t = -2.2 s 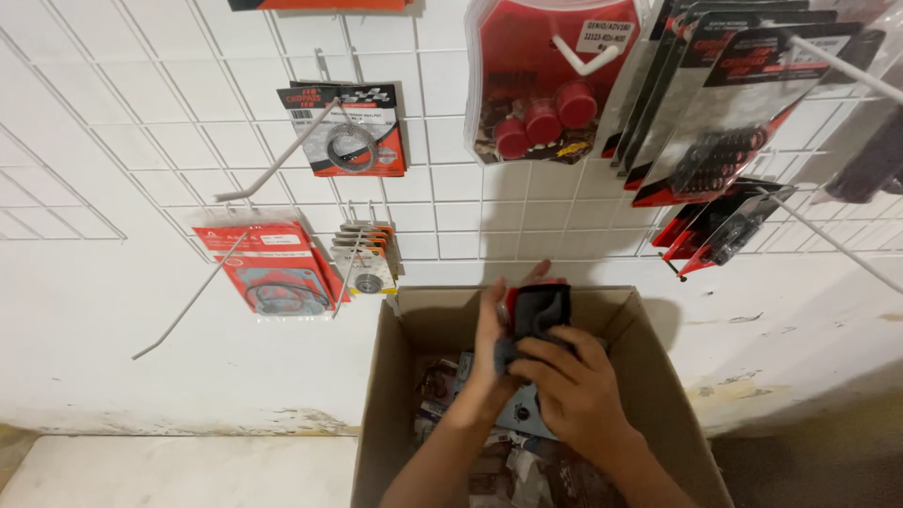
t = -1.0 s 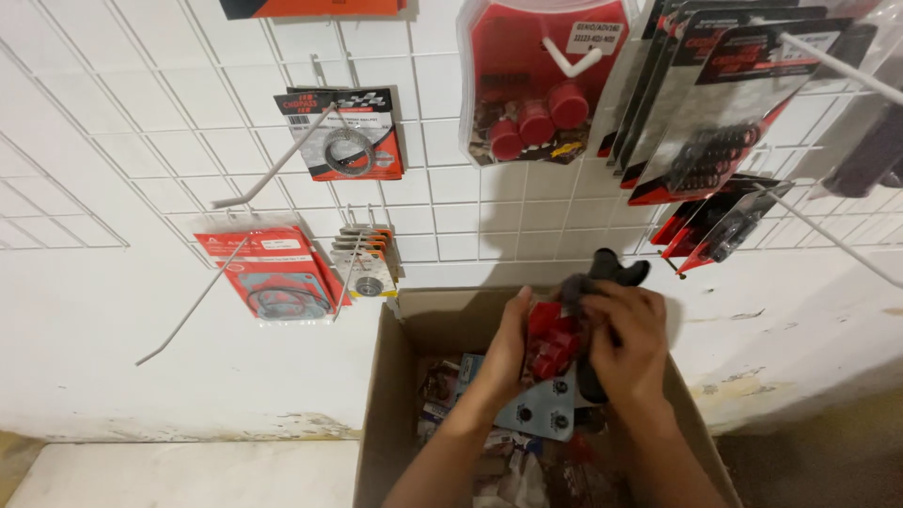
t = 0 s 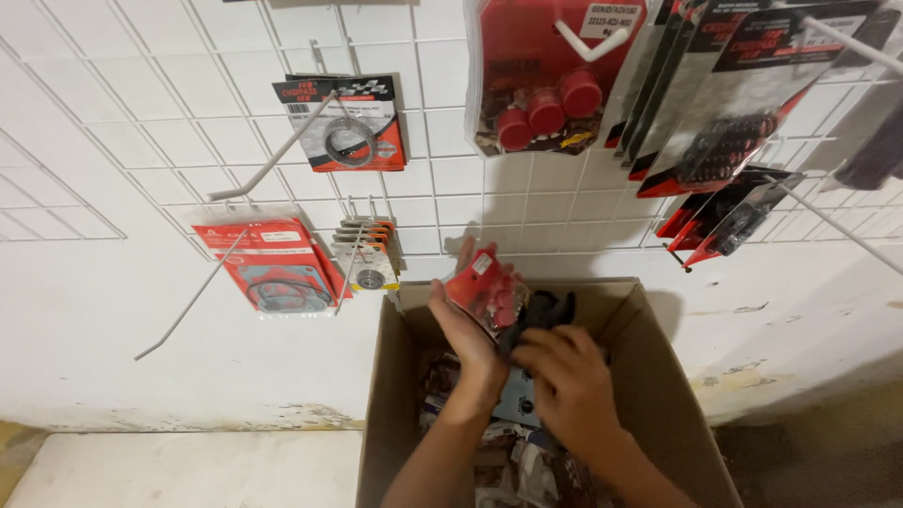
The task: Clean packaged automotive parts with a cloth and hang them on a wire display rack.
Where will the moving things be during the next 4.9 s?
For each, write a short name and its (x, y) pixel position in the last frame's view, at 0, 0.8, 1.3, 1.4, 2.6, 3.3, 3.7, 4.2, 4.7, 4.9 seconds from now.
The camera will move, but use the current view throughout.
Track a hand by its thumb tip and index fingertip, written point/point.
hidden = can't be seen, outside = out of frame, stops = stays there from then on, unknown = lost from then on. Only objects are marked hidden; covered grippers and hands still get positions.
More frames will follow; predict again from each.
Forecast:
red roller blister pack: (488, 292) (526, 315) (531, 322) (518, 305) (550, 332) (553, 338) (533, 323) (500, 297) (523, 289) (527, 302)
dark grey cloth: (536, 317) (566, 288) (576, 284) (545, 306) (605, 287) (614, 285) (595, 290) (562, 304) (540, 330) (568, 346)
left hand: (440, 285)/(473, 238) (502, 275)/(549, 258) (526, 258)/(536, 271) (510, 272)/(541, 268) (526, 285)/(575, 297) (523, 291)/(561, 315) (498, 280)/(555, 260) (456, 273)/(500, 234) (498, 283)/(529, 259) (504, 236)/(517, 252)
right hand: (539, 375)/(519, 353) (567, 334)/(549, 328) (575, 316)/(553, 316) (548, 337)/(522, 340) (597, 320)/(589, 305) (605, 327)/(591, 306) (581, 329)/(577, 314) (556, 365)/(539, 343) (546, 347)/(534, 350) (575, 294)/(566, 291)

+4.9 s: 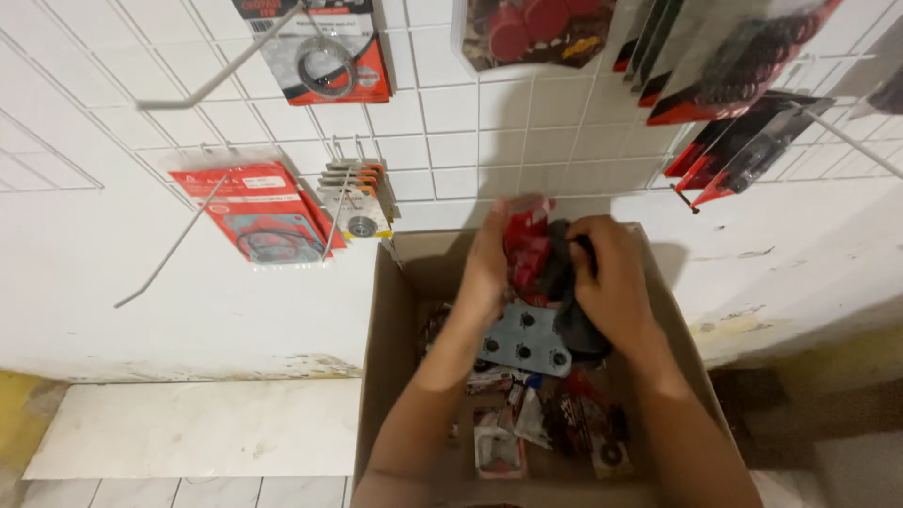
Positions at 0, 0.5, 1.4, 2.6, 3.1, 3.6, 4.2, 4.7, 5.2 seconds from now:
red roller blister pack: (528, 250) (545, 235) outside (540, 5) hidden hidden hidden (542, 7) (542, 7)
dark grey cloth: (570, 289) (512, 416) (512, 416) (512, 416) (512, 416) (546, 359) (537, 333) (585, 284) (594, 278)
black spring blister pack with plain back: hidden (436, 406) (436, 406) (436, 406) (436, 406) (453, 385) (463, 373) (534, 260) (502, 227)
left hand: (503, 178)/(518, 198) (529, 201)/(548, 210) outside (454, 36)/outside (515, 271)/(510, 268) (453, 364)/(443, 346) (468, 375)/(451, 338) (517, 264)/(491, 197) (442, 196)/(500, 174)
right hand: (579, 241)/(569, 237) (600, 218)/(574, 221) outside (590, 80)/(690, 27) (522, 392)/(494, 356) (542, 347)/(519, 328) (524, 309)/(529, 289) (562, 251)/(561, 233) (614, 214)/(582, 214)

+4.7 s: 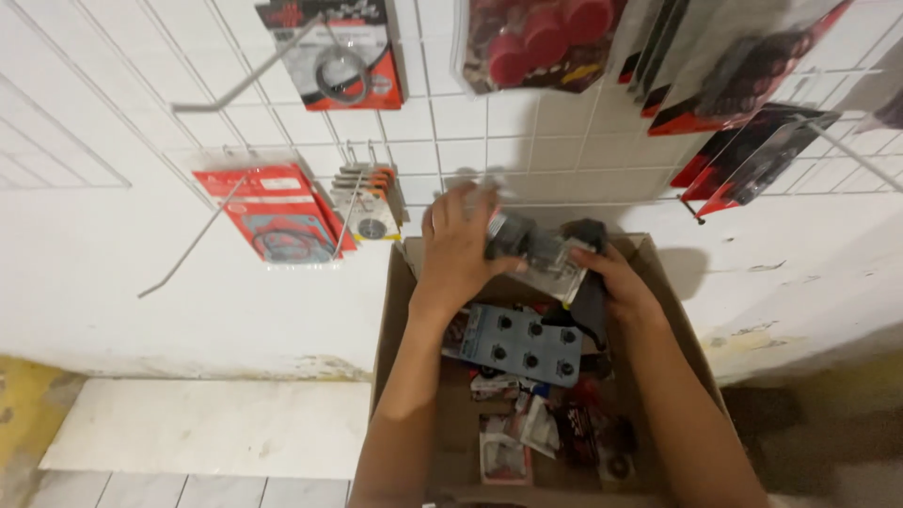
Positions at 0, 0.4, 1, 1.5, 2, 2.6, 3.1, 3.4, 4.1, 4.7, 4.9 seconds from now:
dark grey cloth: (587, 279) (595, 271) (595, 234) (584, 220) (585, 213) (623, 214) (616, 218) (621, 213) (614, 223) (596, 227) (613, 219)
black spring blister pack with plain back: (538, 258) (505, 220) (558, 270) (557, 276) (552, 287) (558, 293) (539, 284) (535, 285) (530, 287) (541, 293) (541, 297)
left hand: (521, 265)/(497, 197) (448, 193)/(507, 175) (537, 229)/(541, 230) (540, 232)/(553, 220) (534, 245)/(542, 240) (528, 253)/(583, 294) (518, 243)/(568, 263) (517, 239)/(558, 279) (521, 251)/(542, 257) (552, 246)/(578, 274) (543, 244)/(568, 256)
right hand: (568, 255)/(568, 237) (621, 218)/(589, 218) (591, 247)/(598, 232) (582, 236)/(583, 229) (566, 255)/(570, 247) (574, 254)/(585, 247) (571, 258)/(574, 254) (578, 253)/(581, 252) (589, 252)/(595, 250) (576, 256)/(580, 252) (585, 247)/(588, 242)

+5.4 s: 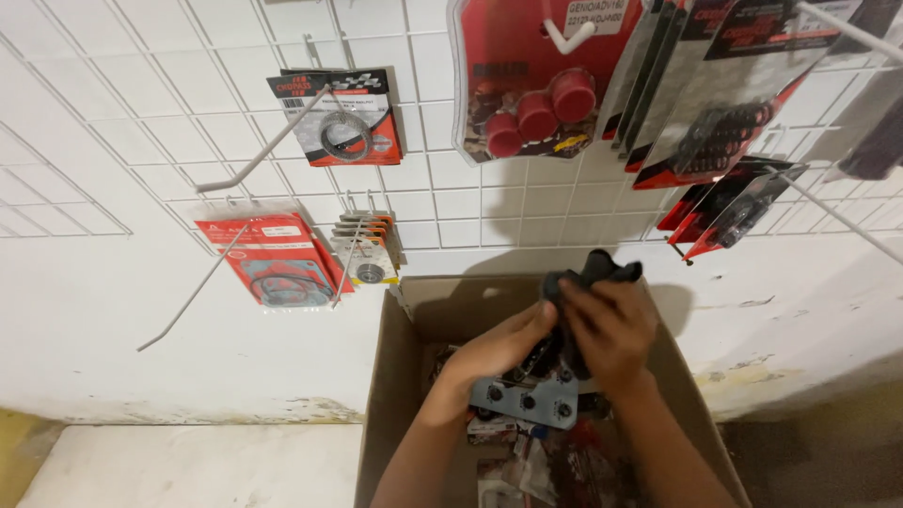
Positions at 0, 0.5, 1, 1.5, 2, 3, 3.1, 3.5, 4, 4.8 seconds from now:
dark grey cloth: (583, 286) (601, 286) (587, 287) (597, 284) (600, 279) (591, 306) (575, 334) (560, 338) (573, 331) (544, 344)
black spring blister pack with plain back: (540, 343) (537, 324) (538, 339) (528, 323) (533, 321) (532, 290) (505, 282) (480, 283) (553, 294) (506, 278)
left hand: (553, 307)/(561, 292) (555, 339)/(566, 291) (568, 343)/(573, 320) (512, 254)/(544, 274) (535, 263)/(552, 263) (511, 239)/(516, 250) (471, 252)/(506, 247) (446, 268)/(491, 235) (519, 303)/(563, 258) (480, 268)/(501, 240)
right hand: (571, 294)/(568, 287) (581, 289)/(586, 284) (577, 292)/(577, 286) (575, 296)/(573, 293) (575, 300)/(571, 301) (574, 294)/(566, 281) (561, 308)/(554, 297) (546, 329)/(540, 305) (563, 322)/(560, 297) (537, 331)/(526, 320)

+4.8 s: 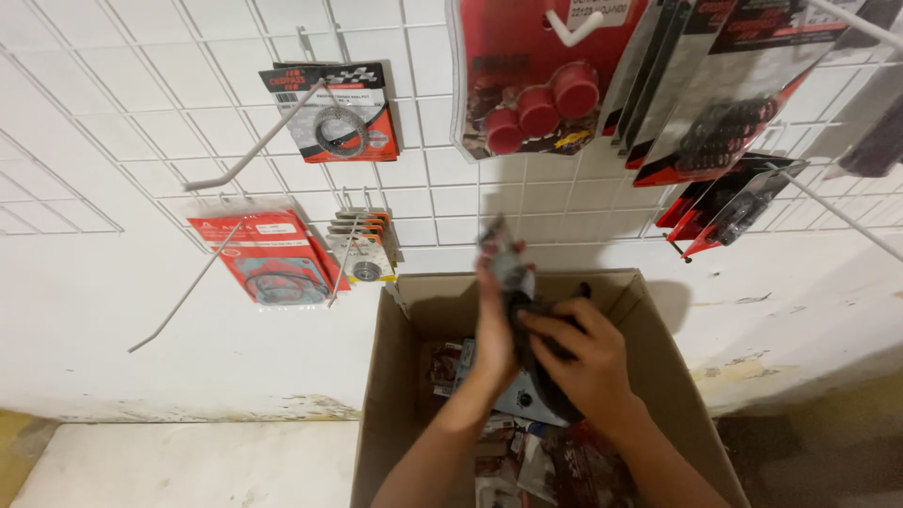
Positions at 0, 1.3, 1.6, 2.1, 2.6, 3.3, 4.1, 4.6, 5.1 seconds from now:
dark grey cloth: (543, 341) (575, 318) (575, 323) (565, 312) (565, 310) (563, 315) (597, 312) (585, 336) (544, 320)
black spring blister pack with plain back: (505, 275) (557, 291) (544, 293) (546, 284) (531, 283) (537, 281) (534, 295) (531, 286) (548, 271)
left hand: (478, 265)/(500, 237) (534, 270)/(528, 262) (514, 247)/(517, 249) (528, 271)/(543, 250) (517, 276)/(526, 251) (509, 279)/(552, 255) (486, 258)/(505, 257) (487, 261)/(481, 244) (520, 275)/(544, 251)
right hand: (536, 329)/(525, 318) (580, 292)/(571, 287) (574, 300)/(568, 295) (554, 321)/(550, 305) (562, 316)/(544, 307) (582, 314)/(572, 303) (595, 287)/(595, 276) (551, 326)/(564, 284) (536, 353)/(528, 309)

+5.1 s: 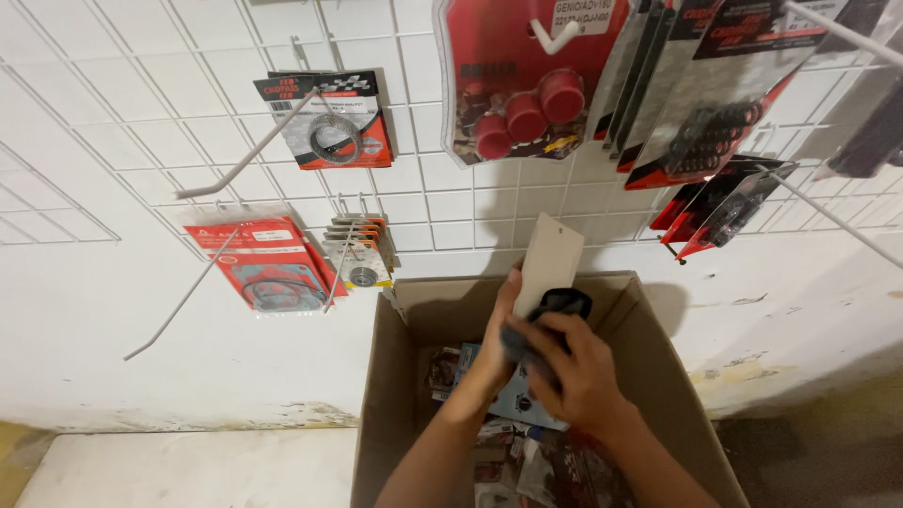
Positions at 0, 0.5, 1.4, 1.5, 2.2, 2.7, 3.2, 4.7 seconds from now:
dark grey cloth: (543, 325) (568, 311) (568, 330) (564, 323) (550, 323) (559, 317) (541, 338) (610, 300)
black spring blister pack with plain back: (546, 275) (548, 294) (555, 284) (553, 283) (523, 282) (524, 283) (557, 295) (528, 319)
left hand: (518, 279)/(543, 256) (520, 301)/(534, 282) (526, 322)/(519, 291) (528, 322)/(523, 283) (514, 308)/(501, 273) (507, 295)/(530, 276) (552, 309)/(549, 280) (511, 290)/(533, 275)
right hand: (535, 357)/(527, 313) (544, 339)/(547, 321) (557, 336)/(561, 324) (555, 342)/(553, 325) (529, 349)/(531, 331) (546, 343)/(545, 317) (524, 356)/(527, 347) (594, 299)/(602, 291)

